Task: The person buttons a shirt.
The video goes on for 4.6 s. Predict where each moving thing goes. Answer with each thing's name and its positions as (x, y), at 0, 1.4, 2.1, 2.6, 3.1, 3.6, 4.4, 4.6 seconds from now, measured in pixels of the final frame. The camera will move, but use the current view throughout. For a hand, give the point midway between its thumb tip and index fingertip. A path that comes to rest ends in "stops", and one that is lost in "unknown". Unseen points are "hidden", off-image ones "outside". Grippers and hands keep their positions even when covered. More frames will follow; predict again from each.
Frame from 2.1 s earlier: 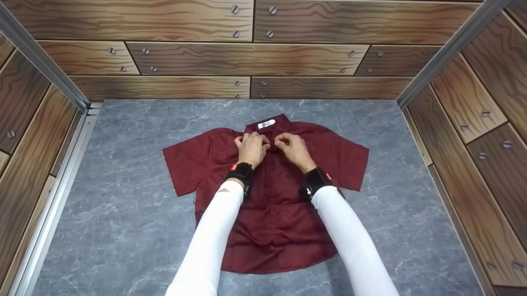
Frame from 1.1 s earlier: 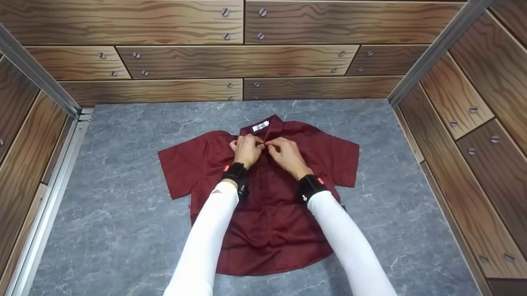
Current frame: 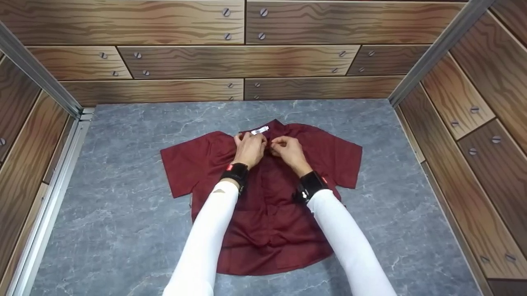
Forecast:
left hand: (273, 147) (275, 147) (276, 146) (277, 149) (276, 149) (274, 145) (266, 142) (265, 138)
right hand: (279, 149) (280, 147) (281, 150) (281, 150) (281, 152) (284, 138) stops

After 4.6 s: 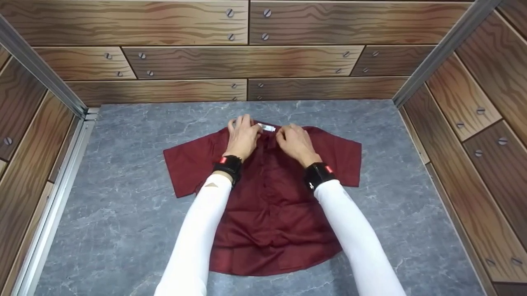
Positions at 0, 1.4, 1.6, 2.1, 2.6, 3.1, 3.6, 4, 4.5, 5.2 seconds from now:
right hand: (286, 140) (283, 168) unknown

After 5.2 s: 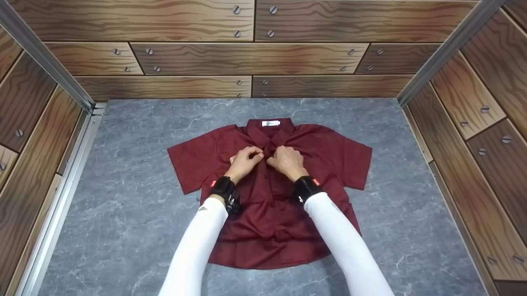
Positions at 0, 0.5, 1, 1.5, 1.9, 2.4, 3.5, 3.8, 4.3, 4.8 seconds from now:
left hand: (271, 158) (271, 158) (274, 160) (275, 162) stops

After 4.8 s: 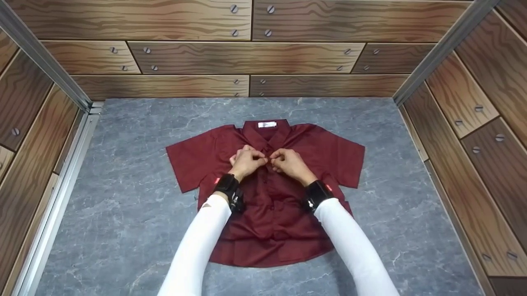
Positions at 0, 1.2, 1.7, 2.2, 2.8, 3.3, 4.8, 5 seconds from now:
left hand: (274, 164) (275, 162) (261, 153) (262, 152) (269, 173) stops
right hand: (278, 164) (281, 160) (282, 157) (285, 152) (283, 166) (273, 174) (277, 171) (282, 168)

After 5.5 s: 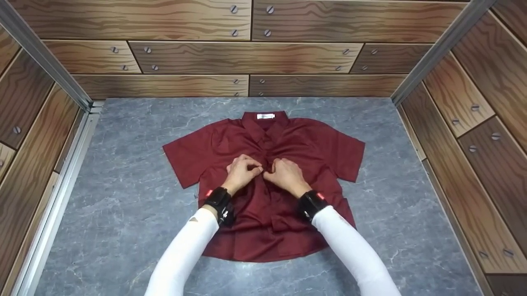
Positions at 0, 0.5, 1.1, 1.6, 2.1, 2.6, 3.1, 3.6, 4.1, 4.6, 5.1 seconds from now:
right hand: (278, 177) (281, 176) (282, 173) (279, 173) (277, 173) (276, 172) (275, 176) (278, 174) (278, 174) (277, 175) (276, 154)

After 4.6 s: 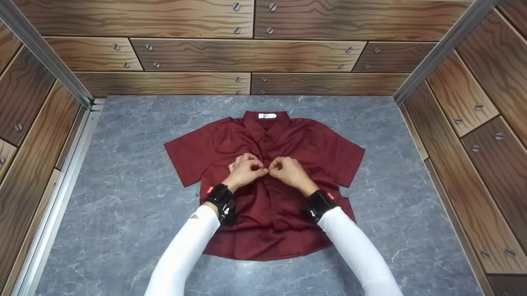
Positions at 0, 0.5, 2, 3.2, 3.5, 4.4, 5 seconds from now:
maroon short-sleeved shirt: (268, 181) (269, 180) (268, 180) (271, 172) stops
left hand: (273, 174) (273, 167) (277, 179) (264, 166) (263, 162) (276, 184) (274, 186)
right hand: (278, 174) (278, 153) (273, 140) unknown

